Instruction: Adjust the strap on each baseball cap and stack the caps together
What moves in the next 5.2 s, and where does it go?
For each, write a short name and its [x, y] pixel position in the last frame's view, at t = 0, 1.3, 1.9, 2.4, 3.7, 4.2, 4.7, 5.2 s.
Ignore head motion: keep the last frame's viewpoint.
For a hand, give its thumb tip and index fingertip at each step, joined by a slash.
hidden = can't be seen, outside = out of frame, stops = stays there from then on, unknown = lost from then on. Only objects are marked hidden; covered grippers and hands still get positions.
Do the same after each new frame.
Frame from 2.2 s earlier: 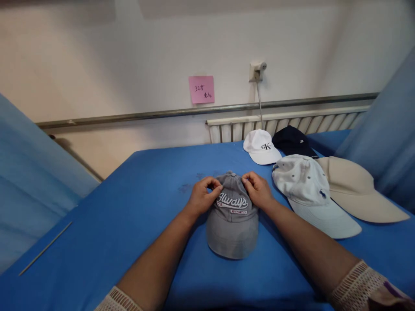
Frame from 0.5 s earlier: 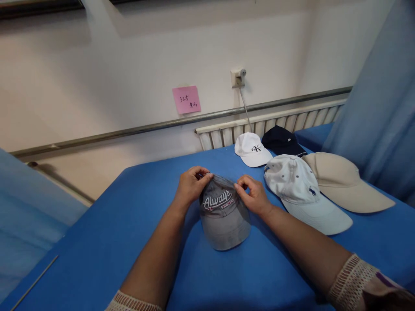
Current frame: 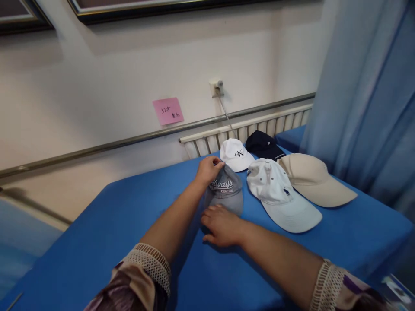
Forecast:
gray "Always" baseball cap: [224, 188] [230, 188] [230, 188] [230, 188] [230, 188] [230, 188] [225, 191] [198, 206]
left hand: [223, 163]/[222, 164] [215, 165]/[212, 162] [206, 218]/[204, 228] [203, 221]/[203, 229] [172, 187]/[151, 167] [177, 189]/[163, 168] [199, 218]/[203, 216] unknown
right hand: [204, 242]/[204, 227] [206, 224]/[207, 222] [204, 237]/[204, 239] [202, 236]/[201, 239] [225, 170]/[227, 144] [222, 170]/[223, 148] [222, 177]/[228, 164] [210, 181]/[201, 184]

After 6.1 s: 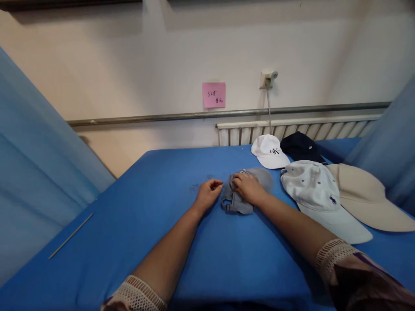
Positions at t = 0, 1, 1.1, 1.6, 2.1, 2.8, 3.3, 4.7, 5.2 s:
gray "Always" baseball cap: [246, 187] [249, 180] [249, 180] [250, 180] [251, 179] [252, 180] [252, 181] [251, 181] [243, 186]
left hand: [223, 188]/[223, 185] [231, 202]/[234, 194] [232, 200]/[233, 193] [234, 199]/[232, 194] [234, 200]/[232, 195] [232, 197]/[236, 193] [230, 193]/[232, 194] [230, 198]/[234, 192] [207, 185]/[209, 178]
right hand: [237, 189]/[232, 184] [234, 192]/[238, 195] [234, 191]/[239, 194] [234, 198]/[237, 196] [234, 195]/[237, 192] [236, 199]/[233, 192] [235, 199]/[234, 194] [235, 197]/[233, 193] [240, 190]/[239, 182]

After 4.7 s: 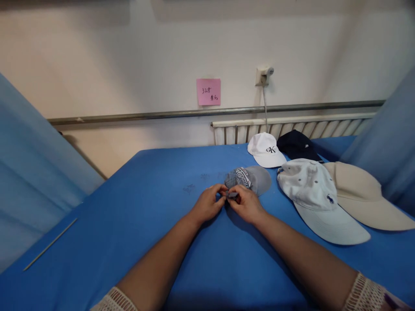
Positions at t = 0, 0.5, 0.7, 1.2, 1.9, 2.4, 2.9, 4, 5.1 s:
gray "Always" baseball cap: [246, 181] [238, 187] [237, 190] [222, 178] [189, 166] [181, 187] stops
pale blue polo baseball cap: [317, 198] [317, 198] [317, 198] [317, 198] [317, 198] [317, 198] [325, 197] [264, 191] [263, 190]
left hand: [225, 199]/[229, 193] [201, 186]/[203, 179] [214, 191]/[214, 194] [188, 176]/[181, 171] [175, 174]/[173, 165] [162, 188]/[160, 184] [219, 202]/[225, 197] [228, 205]/[231, 203] [224, 192]/[226, 194]
right hand: [230, 199]/[228, 195] [234, 191]/[234, 183] [258, 176]/[261, 171] [250, 178]/[248, 177] [226, 200]/[225, 199] [225, 201]/[224, 201] [280, 172]/[288, 161] [237, 202]/[231, 195] [236, 199]/[235, 196]

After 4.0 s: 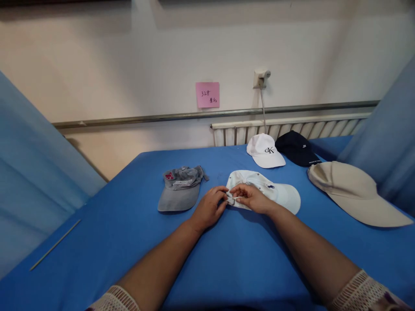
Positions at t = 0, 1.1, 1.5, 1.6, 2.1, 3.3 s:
pale blue polo baseball cap: [263, 190] [261, 189] [262, 188] [261, 188] [260, 191] [239, 187]
left hand: [228, 204]/[230, 203] [224, 192]/[225, 193] [227, 200]/[225, 192] [225, 198]/[223, 193] [226, 199]/[225, 197] [199, 178]/[199, 175]
right hand: [236, 201]/[231, 194] [235, 198]/[234, 196] [238, 196]/[237, 192] [238, 195]/[238, 192] [231, 200]/[231, 196] [261, 175]/[259, 178]

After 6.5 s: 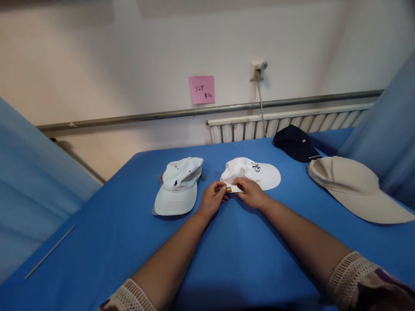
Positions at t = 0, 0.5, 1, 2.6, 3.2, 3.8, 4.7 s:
white CK baseball cap: [250, 174] [250, 175] [250, 174] [252, 153] [219, 155] [179, 176] [179, 176]
beige baseball cap: [355, 188] [355, 188] [355, 188] [355, 188] [355, 188] [355, 188] [352, 178]
left hand: [228, 186]/[226, 186] [229, 188]/[228, 190] [230, 194]/[230, 188] [210, 181]/[206, 176] [208, 178]/[206, 175] [158, 205]/[156, 209] [248, 202]/[248, 200]
right hand: [236, 192]/[232, 189] [237, 189]/[232, 190] [234, 192]/[226, 183] [278, 162]/[272, 158] [234, 194]/[231, 191] [247, 190]/[246, 187] [373, 200]/[391, 193]

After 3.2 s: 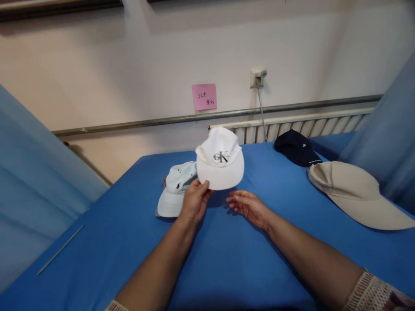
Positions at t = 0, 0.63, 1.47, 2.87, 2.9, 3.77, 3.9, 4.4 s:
white CK baseball cap: [220, 159] [182, 179] stops
beige baseball cap: [356, 194] [356, 194] [352, 183] [269, 181] stops
left hand: [209, 181]/[208, 178] [162, 206]/[160, 210] [248, 205]/[248, 203] [247, 204]/[249, 200] [247, 205]/[249, 201] [250, 204]/[246, 201] [246, 199]/[242, 197] [243, 197]/[243, 188]
right hand: [234, 197]/[231, 194] [246, 193]/[246, 191] [373, 205]/[391, 199] [248, 186]/[247, 190] [248, 186]/[247, 190] [251, 188]/[248, 189] [251, 189]/[248, 189] [247, 199]/[245, 196]

